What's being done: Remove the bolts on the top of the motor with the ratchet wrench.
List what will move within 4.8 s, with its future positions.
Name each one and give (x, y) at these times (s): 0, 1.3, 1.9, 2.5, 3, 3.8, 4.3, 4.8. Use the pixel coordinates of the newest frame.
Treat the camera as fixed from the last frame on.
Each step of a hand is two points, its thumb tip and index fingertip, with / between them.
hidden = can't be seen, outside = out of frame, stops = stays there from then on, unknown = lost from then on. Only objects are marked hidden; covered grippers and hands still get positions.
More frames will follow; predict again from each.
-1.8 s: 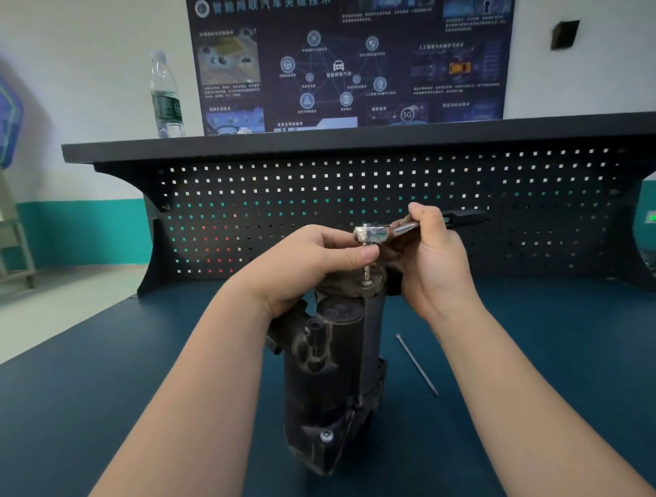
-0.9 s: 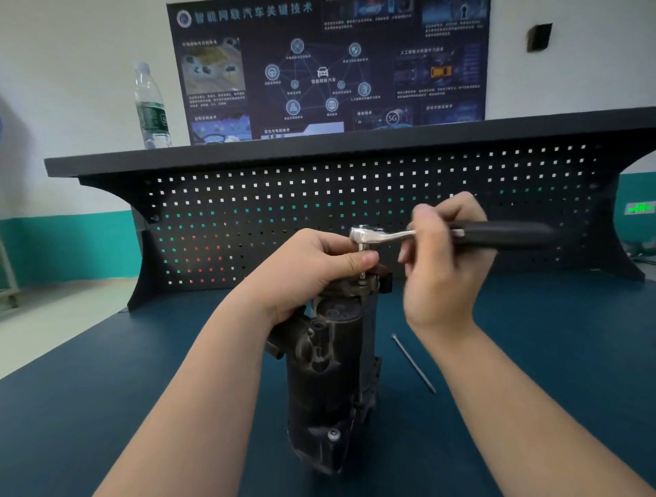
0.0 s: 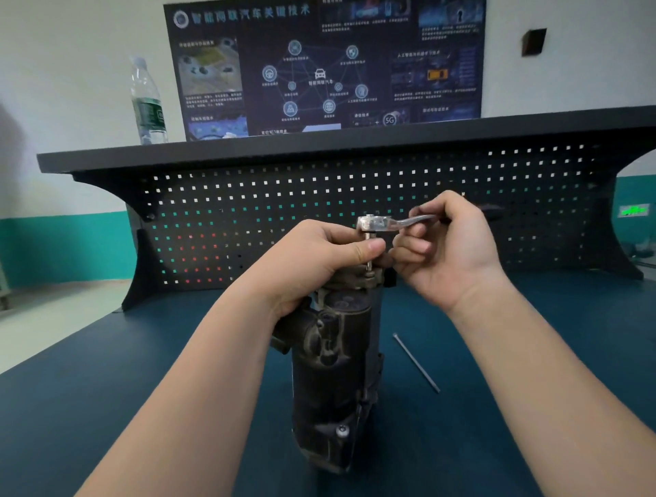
ratchet wrench with black handle: (433, 217) (455, 218) (454, 218) (427, 217) (422, 220) (409, 220) (425, 218) (452, 208)
right hand: (417, 211)/(422, 219) (426, 206)/(430, 222) (426, 207)/(429, 219) (419, 199)/(418, 220) (418, 216)/(422, 222) (388, 200)/(398, 225) (400, 194)/(401, 221) (418, 187)/(418, 214)

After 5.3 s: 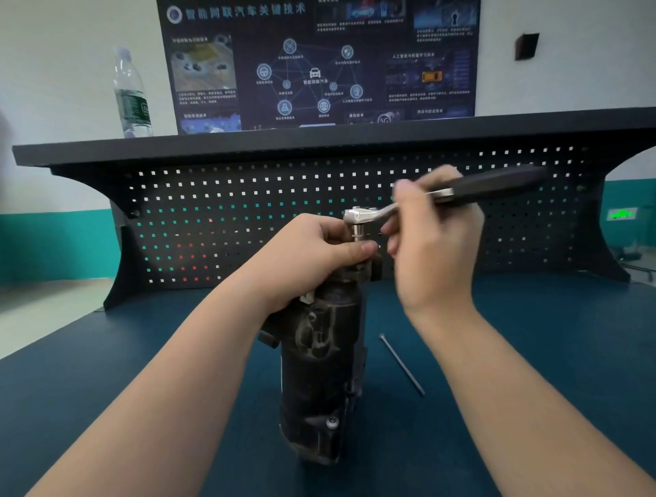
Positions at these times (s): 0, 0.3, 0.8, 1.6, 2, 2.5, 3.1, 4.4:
ratchet wrench with black handle: (443, 195) (434, 200) (434, 193) (430, 196) (400, 210) (437, 203) (417, 206) (418, 199)
left hand: (373, 250)/(374, 258) (373, 238)/(374, 249) (374, 239)/(372, 250) (382, 245)/(376, 254) (368, 241)/(372, 253) (372, 240)/(377, 245) (370, 236)/(366, 251) (373, 243)/(373, 252)
right hand: (406, 176)/(405, 208) (406, 192)/(405, 206) (400, 178)/(396, 199) (397, 191)/(392, 207) (388, 203)/(400, 214) (410, 189)/(413, 208) (396, 201)/(400, 208) (378, 183)/(375, 208)

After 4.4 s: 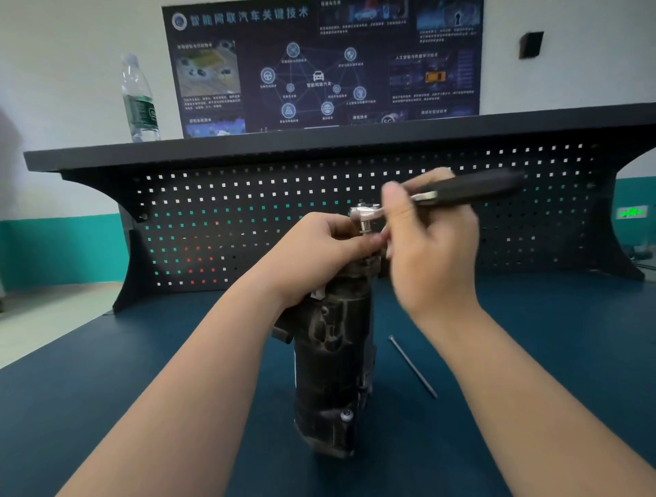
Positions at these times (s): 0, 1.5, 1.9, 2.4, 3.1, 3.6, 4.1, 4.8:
ratchet wrench with black handle: (430, 197) (432, 192) (428, 210) (424, 211) (445, 194) (449, 188) (436, 188) (451, 203)
black starter motor: (333, 356) (333, 351) (329, 353) (332, 355) (336, 350) (334, 349) (329, 349) (320, 372)
left hand: (384, 243)/(384, 252) (383, 236)/(387, 241) (382, 238)/(384, 245) (382, 237)/(390, 241) (388, 233)/(390, 242) (389, 279)/(395, 264) (371, 282)/(376, 278) (375, 287)/(371, 274)
right hand: (389, 182)/(387, 207) (392, 179)/(389, 210) (411, 203)/(406, 209) (414, 205)/(408, 211) (402, 177)/(398, 207) (404, 179)/(403, 206) (391, 179)/(387, 207) (408, 192)/(401, 216)

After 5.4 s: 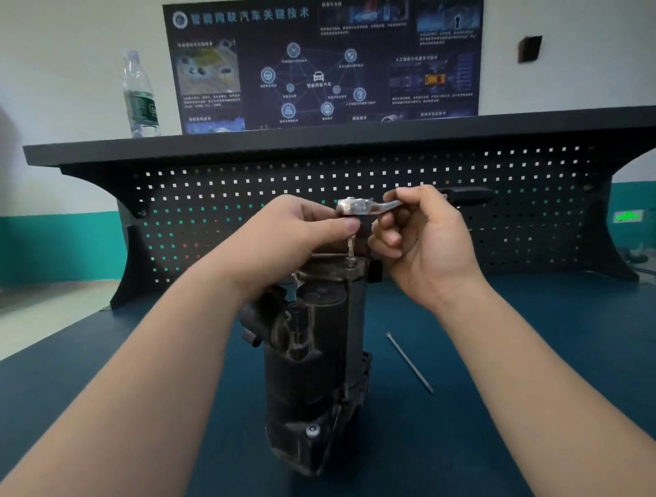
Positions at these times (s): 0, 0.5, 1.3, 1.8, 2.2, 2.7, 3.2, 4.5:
ratchet wrench with black handle: (415, 200) (435, 201) (442, 187) (400, 204) (425, 198) (445, 181) (420, 191) (409, 206)
right hand: (391, 191)/(390, 205) (387, 183)/(396, 203) (399, 179)/(405, 196) (389, 196)/(391, 205) (386, 176)/(389, 200) (410, 157)/(407, 189) (406, 172)/(399, 195) (378, 183)/(384, 211)

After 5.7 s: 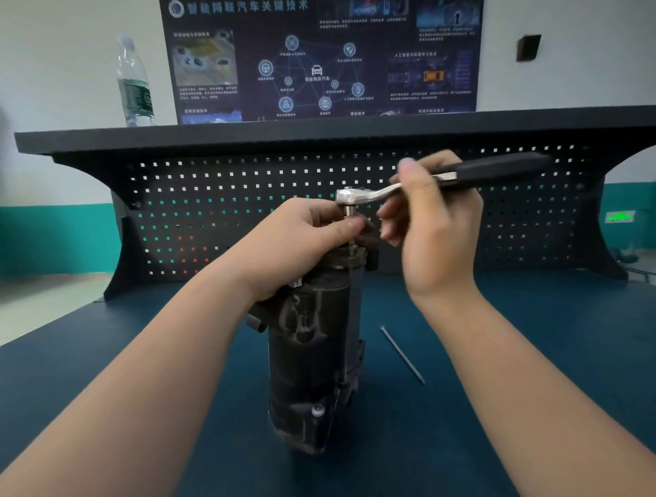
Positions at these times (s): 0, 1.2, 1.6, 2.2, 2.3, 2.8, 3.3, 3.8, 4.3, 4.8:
ratchet wrench with black handle: (443, 177) (418, 191) (432, 170) (408, 193) (402, 198) (403, 197) (406, 199) (406, 201) (417, 201) (444, 186)
left hand: (358, 224)/(366, 234) (361, 223)/(366, 235) (365, 225)/(370, 236) (365, 222)/(373, 229) (361, 224)/(372, 228) (367, 227)/(372, 234) (362, 221)/(375, 240) (359, 218)/(372, 228) (360, 224)/(369, 228) (363, 220)/(377, 225)
right hand: (406, 157)/(399, 185) (408, 179)/(400, 192) (390, 151)/(386, 186) (405, 180)/(399, 193) (402, 190)/(399, 199) (403, 189)/(398, 199) (402, 190)/(399, 198) (401, 193)/(402, 200) (403, 194)/(407, 201) (401, 168)/(404, 190)

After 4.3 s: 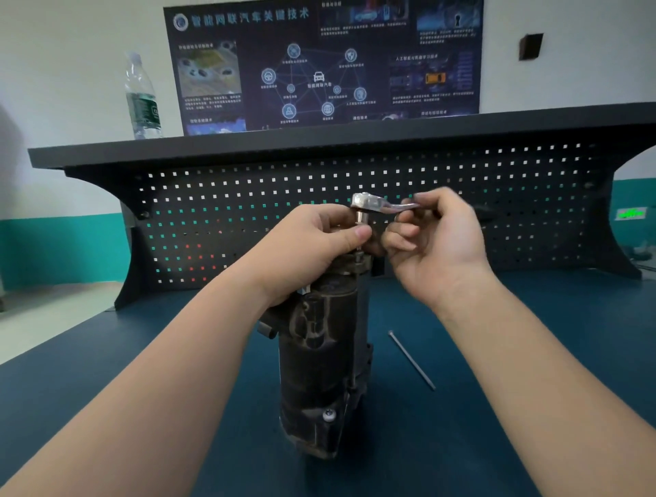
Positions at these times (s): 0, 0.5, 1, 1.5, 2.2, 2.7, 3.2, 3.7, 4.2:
ratchet wrench with black handle: (422, 206) (449, 191) (361, 225) (444, 173) (563, 124) (400, 240) (417, 191) (452, 60) (425, 323)
long steel bolt: (357, 323) (357, 323) (357, 323) (357, 323) (365, 309) (367, 303) (369, 212) (394, 107) (429, 356)
left hand: (366, 230)/(375, 234) (369, 226)/(383, 230) (350, 235)/(350, 242) (373, 268)/(372, 250) (366, 226)/(359, 237) (363, 205)/(357, 214) (356, 168)/(360, 216) (365, 218)/(349, 240) (375, 242)/(370, 247)
right hand: (408, 199)/(412, 206) (405, 174)/(410, 197) (342, 203)/(352, 216) (398, 167)/(388, 193) (543, 83)/(502, 114) (343, 251)/(347, 251) (362, 177)/(360, 186) (389, 60)/(389, 86) (403, 336)/(427, 328)

